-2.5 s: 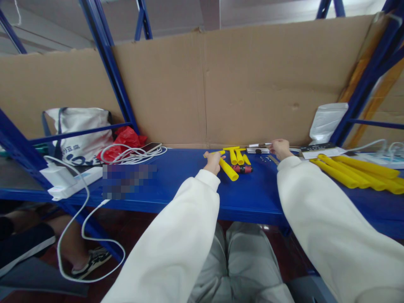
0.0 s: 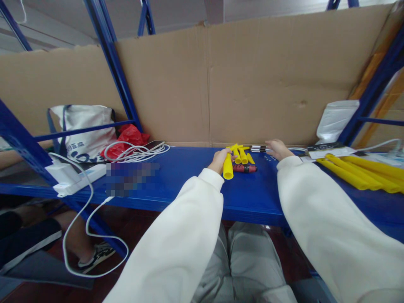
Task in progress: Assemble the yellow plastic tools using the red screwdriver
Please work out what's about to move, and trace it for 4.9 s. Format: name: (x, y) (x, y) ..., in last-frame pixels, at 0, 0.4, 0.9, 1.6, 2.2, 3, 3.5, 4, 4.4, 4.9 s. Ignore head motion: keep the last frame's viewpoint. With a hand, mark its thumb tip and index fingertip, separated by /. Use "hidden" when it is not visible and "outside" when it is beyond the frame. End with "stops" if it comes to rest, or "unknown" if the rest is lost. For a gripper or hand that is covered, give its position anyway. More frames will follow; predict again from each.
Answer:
red and black screwdriver: (243, 168) (243, 168) (243, 168) (241, 166) (248, 148) (261, 141) stops

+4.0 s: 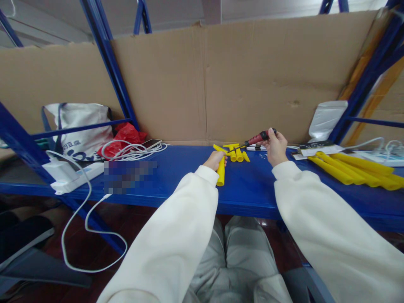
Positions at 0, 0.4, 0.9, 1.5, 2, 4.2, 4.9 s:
left hand: (225, 154)/(227, 151) (225, 154)/(228, 151) (224, 157)/(225, 154) (226, 158)/(227, 154) (226, 159)/(226, 156) (226, 163)/(229, 159) (226, 162)/(228, 159)

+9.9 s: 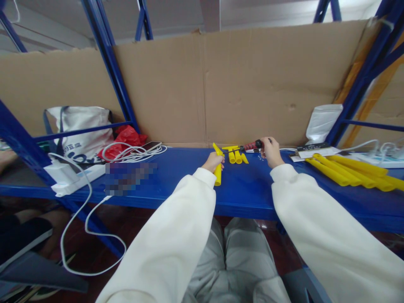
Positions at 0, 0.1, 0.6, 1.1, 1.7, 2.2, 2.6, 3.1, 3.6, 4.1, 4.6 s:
red and black screwdriver: (252, 146) (252, 146) (256, 143) (245, 154) (232, 166) stops
left hand: (223, 160)/(225, 157) (223, 160)/(225, 158) (225, 160)/(226, 157) (223, 158)/(224, 154) (223, 156)/(222, 152) stops

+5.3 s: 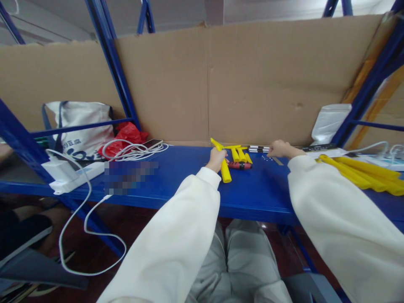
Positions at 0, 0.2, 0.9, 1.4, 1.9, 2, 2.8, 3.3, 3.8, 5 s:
yellow T-shaped plastic tool: (223, 164) (227, 163) (258, 163) (263, 163) (235, 153) (231, 152) (211, 165) stops
red and black screwdriver: (237, 165) (237, 165) (237, 165) (237, 165) (237, 165) (237, 165) (237, 165) (237, 165) (237, 166) (253, 142)
left hand: (226, 153)/(227, 149) (234, 154)/(236, 150) (265, 155)/(264, 148) (271, 157)/(271, 151) unknown
right hand: (268, 155)/(268, 155) (269, 157)/(270, 159) (270, 156)/(268, 157) (272, 154)/(269, 156) (269, 159)/(266, 162) (269, 158)/(266, 162) (268, 159)/(260, 161) (259, 155)/(256, 159) (240, 168)/(246, 169) (261, 134)/(261, 140)

